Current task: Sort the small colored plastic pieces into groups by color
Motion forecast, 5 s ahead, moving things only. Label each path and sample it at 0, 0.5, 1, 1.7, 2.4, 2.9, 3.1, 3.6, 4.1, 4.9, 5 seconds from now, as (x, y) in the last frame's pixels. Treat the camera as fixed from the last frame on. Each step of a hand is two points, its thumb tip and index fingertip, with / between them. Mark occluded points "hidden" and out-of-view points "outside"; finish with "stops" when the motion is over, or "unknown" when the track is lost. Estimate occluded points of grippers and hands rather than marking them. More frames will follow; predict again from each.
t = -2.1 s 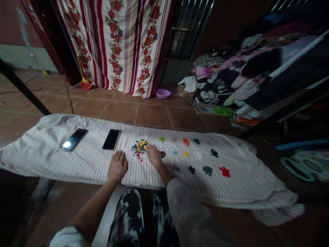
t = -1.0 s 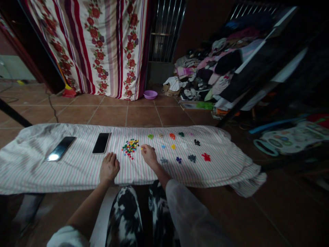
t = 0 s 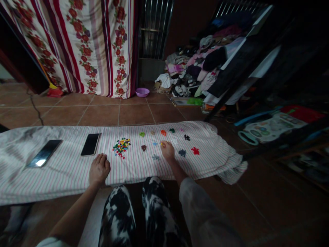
small yellow plastic piece: hidden hidden hidden hidden hidden (130, 140) (131, 141) (149, 139) (168, 142) stops
right hand: (163, 145)/(160, 143) (169, 145)/(166, 143) (170, 146)/(166, 143) (146, 143)/(142, 143) (131, 139)/(129, 140) (132, 139)/(131, 140) (133, 140)/(133, 141) (150, 139)/(148, 142) (169, 142)/(166, 141) stops

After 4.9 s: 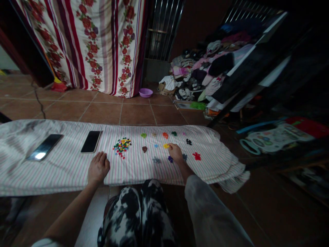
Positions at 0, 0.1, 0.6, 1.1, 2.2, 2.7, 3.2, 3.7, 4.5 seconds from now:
right hand: (171, 147)/(167, 145) (171, 147)/(167, 145) (171, 148)/(167, 143) (170, 147)/(167, 145) (170, 144)/(166, 142) (137, 145)/(133, 145) (130, 146)/(125, 146) (129, 146)/(127, 146) (141, 147)/(139, 147)

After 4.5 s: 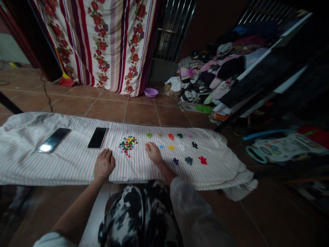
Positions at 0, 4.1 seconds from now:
right hand: (147, 146)/(145, 146) outside

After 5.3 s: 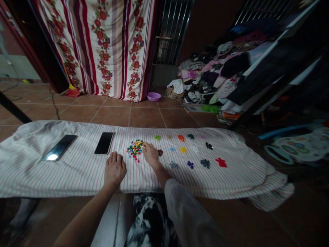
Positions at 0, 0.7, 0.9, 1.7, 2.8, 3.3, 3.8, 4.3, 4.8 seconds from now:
small yellow plastic piece: (143, 146) (143, 146) (143, 146) (153, 146) (185, 152) (185, 151) hidden hidden hidden
right hand: (144, 148)/(143, 146) (144, 147)/(144, 147) (144, 147)/(144, 147) (154, 148)/(151, 145) (188, 155)/(185, 154) (189, 154)/(185, 151) (165, 148)/(163, 149) (143, 148)/(139, 148) (142, 149)/(139, 149)

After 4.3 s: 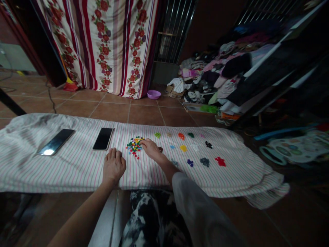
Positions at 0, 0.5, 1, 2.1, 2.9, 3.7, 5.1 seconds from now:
small dark green plastic piece: hidden hidden (141, 145) (173, 132) (195, 137) (192, 135) hidden
right hand: (143, 145)/(139, 145) (142, 146)/(139, 146) (142, 145)/(140, 146) (174, 134)/(171, 131) (194, 138)/(193, 134) (192, 134)/(192, 134) (143, 151)/(140, 149)

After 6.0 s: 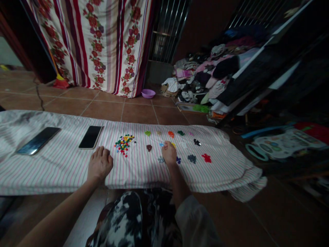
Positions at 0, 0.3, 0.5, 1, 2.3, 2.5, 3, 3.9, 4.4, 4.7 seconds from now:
small light blue plastic piece: hidden hidden hidden hidden hidden hidden hidden (130, 143) (157, 142) (165, 145)
right hand: (165, 147)/(162, 143) (165, 148)/(162, 144) (165, 147)/(162, 143) (166, 148)/(164, 143) (137, 145)/(133, 143) (136, 146)/(131, 145) (130, 147)/(125, 146) (133, 145)/(130, 144) (159, 144)/(156, 141) (168, 148)/(164, 145)

